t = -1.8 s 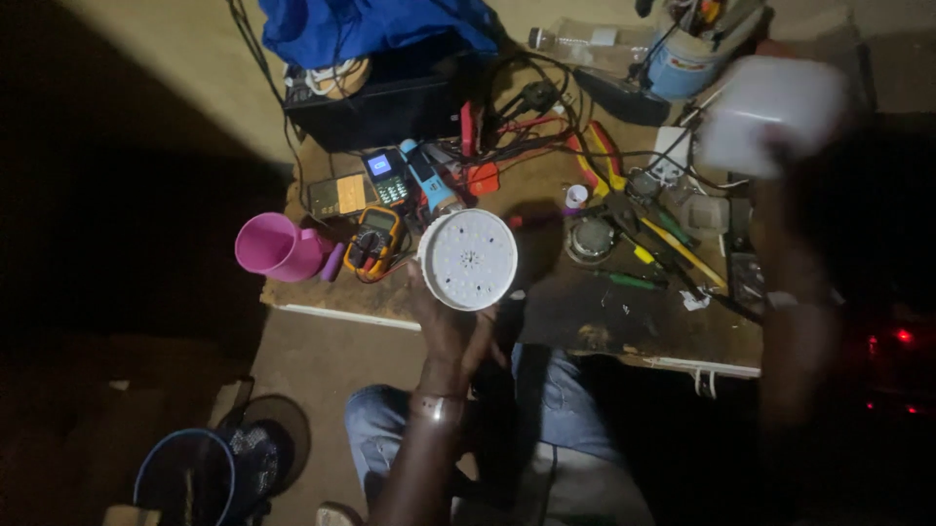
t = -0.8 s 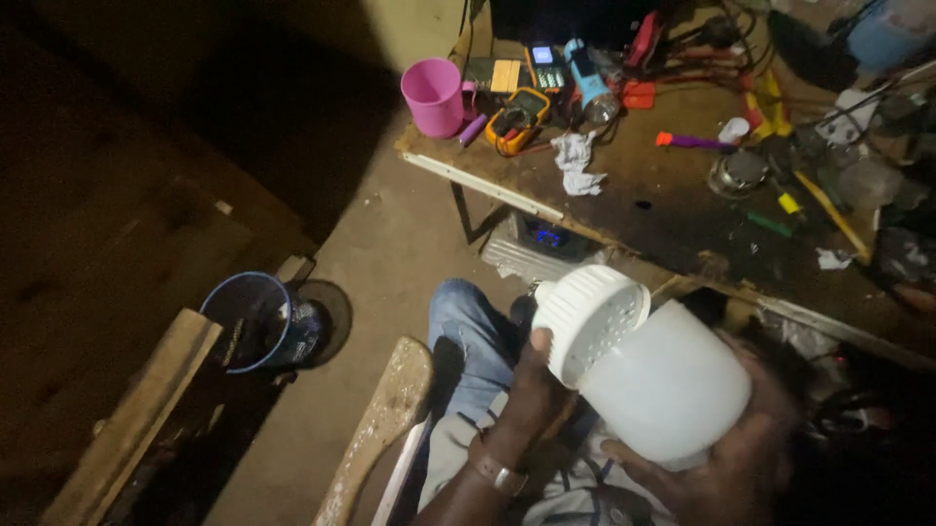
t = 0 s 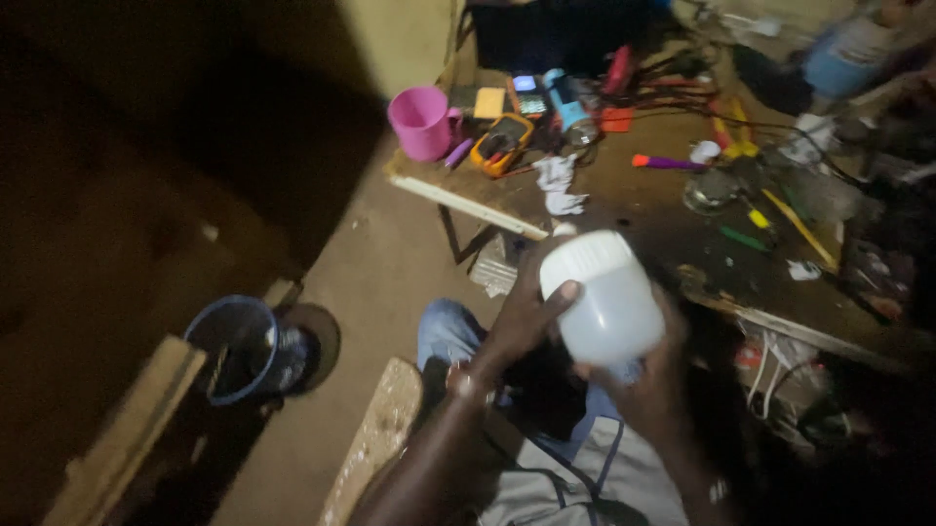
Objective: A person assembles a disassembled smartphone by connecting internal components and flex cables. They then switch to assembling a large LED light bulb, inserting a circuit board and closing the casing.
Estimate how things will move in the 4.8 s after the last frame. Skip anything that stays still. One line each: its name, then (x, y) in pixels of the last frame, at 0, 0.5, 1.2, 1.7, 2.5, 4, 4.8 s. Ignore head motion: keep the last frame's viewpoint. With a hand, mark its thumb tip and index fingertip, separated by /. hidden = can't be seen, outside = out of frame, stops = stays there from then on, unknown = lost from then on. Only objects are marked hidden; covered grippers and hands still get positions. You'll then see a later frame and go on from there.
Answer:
white ribbed LED bulb housing: (585, 259) (614, 233) (611, 254) (612, 265) (626, 269) (638, 282) (593, 260)
frosted bulb diffuser dome: (610, 316) (619, 291) (603, 307) (602, 314) (604, 320) (615, 333) (593, 314)
left hand: (572, 293)/(567, 236) (594, 340)/(577, 200) (584, 351)/(577, 223) (585, 359)/(584, 235) (541, 332)/(581, 224) (555, 357)/(585, 234) (558, 293)/(563, 224)
right hand: (578, 375)/(658, 299) (623, 350)/(694, 226) (587, 368)/(639, 229) (579, 359)/(630, 241) (577, 373)/(669, 255) (584, 380)/(667, 260) (560, 351)/(661, 251)

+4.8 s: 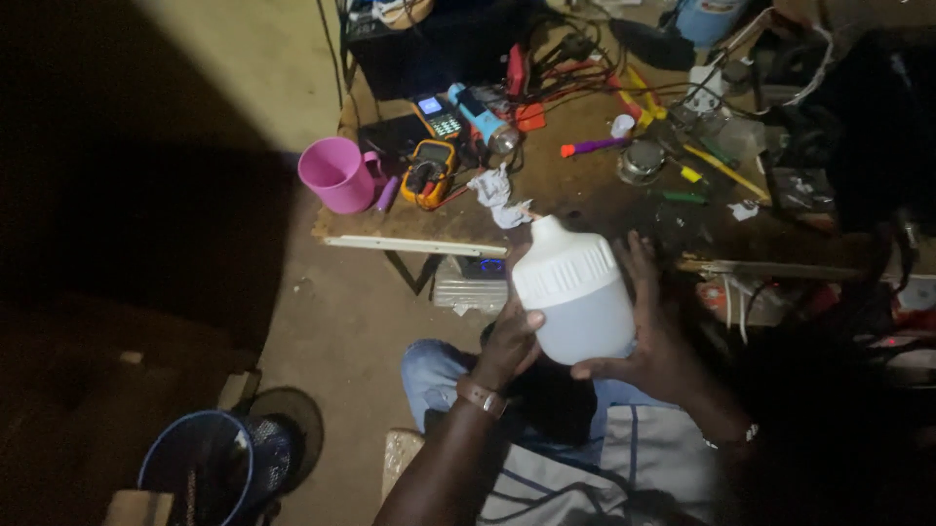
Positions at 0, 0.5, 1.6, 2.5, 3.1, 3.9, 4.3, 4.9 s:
white ribbed LED bulb housing: (563, 267) (573, 261) (557, 147) stops
frosted bulb diffuser dome: (585, 323) (577, 317) (524, 163) stops
small white bulb base cap: (623, 126) (623, 126) (643, 106) (640, 202) (637, 214) (632, 215) (636, 212) (628, 210)
left hand: (546, 318)/(522, 242) (583, 332)/(527, 238) (654, 128)/(643, 87) (672, 196)/(651, 176) (669, 211)/(656, 186) (658, 220)/(648, 194) (656, 217)/(642, 193) (655, 216)/(640, 188)
right hand: (569, 375)/(629, 242) (558, 348)/(630, 250) (685, 211)/(691, 200) (733, 187)/(731, 186) (660, 200)/(658, 196) (649, 201)/(640, 196) (651, 200)/(636, 189) (769, 209)/(761, 197)

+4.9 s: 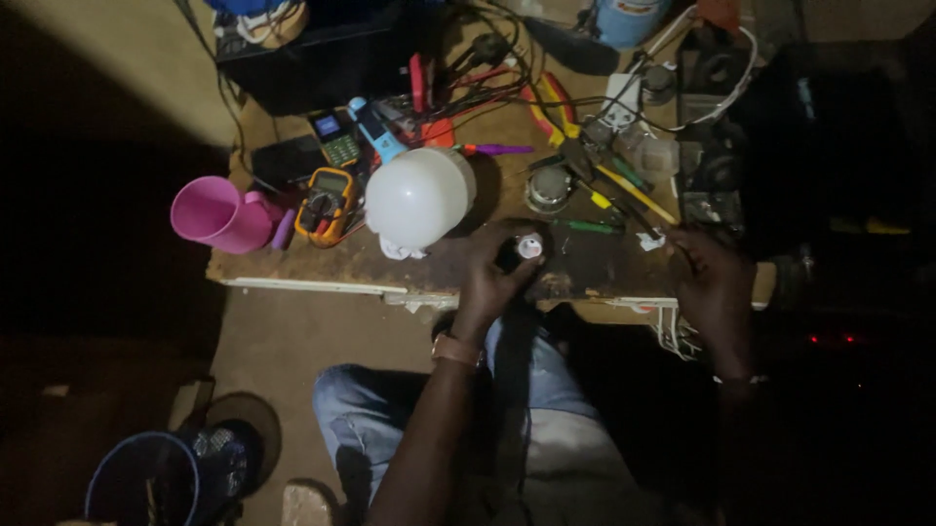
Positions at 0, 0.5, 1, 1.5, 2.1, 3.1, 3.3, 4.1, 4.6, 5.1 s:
white ribbed LED bulb housing: (455, 177) (455, 177) (455, 177) (455, 177) (455, 177) (455, 177) (457, 177) (482, 260) (477, 273) (516, 297)
frosted bulb diffuser dome: (412, 200) (412, 200) (412, 200) (412, 200) (412, 200) (412, 200) (416, 192) (424, 266) (415, 288) (455, 306)
small white bulb base cap: (529, 245) (531, 244) (529, 244) (529, 248) (530, 246) (553, 258) (553, 250) (602, 259) (599, 281) (589, 294)
left hand: (549, 260)/(534, 230) (549, 258)/(534, 233) (547, 254)/(532, 227) (551, 258)/(537, 228) (549, 258)/(532, 231) (389, 268)/(360, 257) (465, 214)/(352, 152) (391, 247)/(424, 232) (394, 276)/(405, 248) (438, 301)/(433, 278)
right hand: (668, 249)/(660, 235) (646, 243)/(630, 225) (613, 219)/(620, 215) (545, 241)/(533, 226) (603, 227)/(595, 216) (555, 261)/(551, 237) (555, 256)/(553, 232) (600, 276)/(607, 237) (594, 294)/(600, 256) (580, 310)/(587, 269)

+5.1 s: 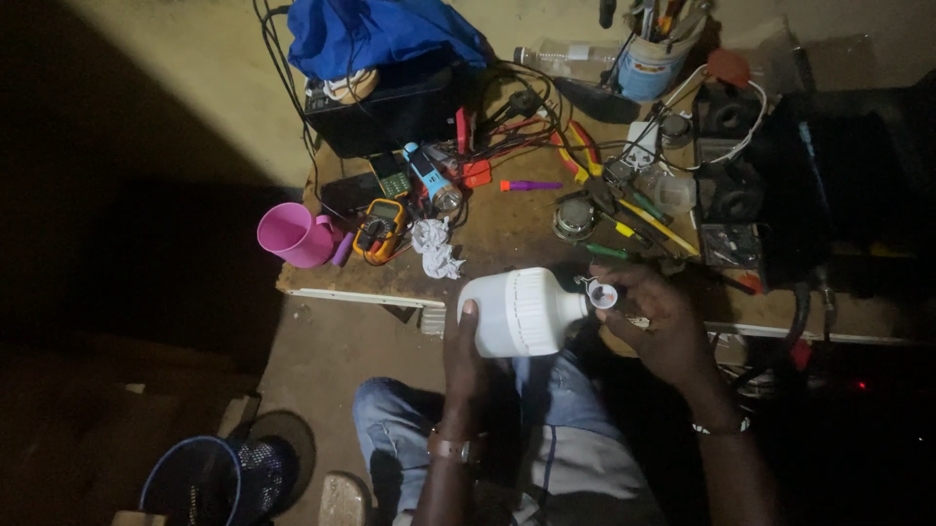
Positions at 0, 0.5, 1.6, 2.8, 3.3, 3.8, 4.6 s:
white ribbed LED bulb housing: (541, 311) (539, 313) (529, 346) outside outside outside outside
frosted bulb diffuser dome: (486, 316) (484, 318) (473, 354) (711, 18) outside outside outside
small white bulb base cap: (603, 295) (597, 304) (590, 312) (626, 270) (631, 264) (638, 258) (651, 248)
left hand: (469, 299)/(466, 286) (457, 302)/(462, 283) (450, 341)/(470, 320) (737, 20)/(664, 12) outside outside (507, 249)/(501, 220)
right hand: (594, 309)/(600, 274) (593, 317)/(594, 284) (588, 328)/(591, 298) (622, 282)/(625, 265) (623, 335)/(626, 298) unknown

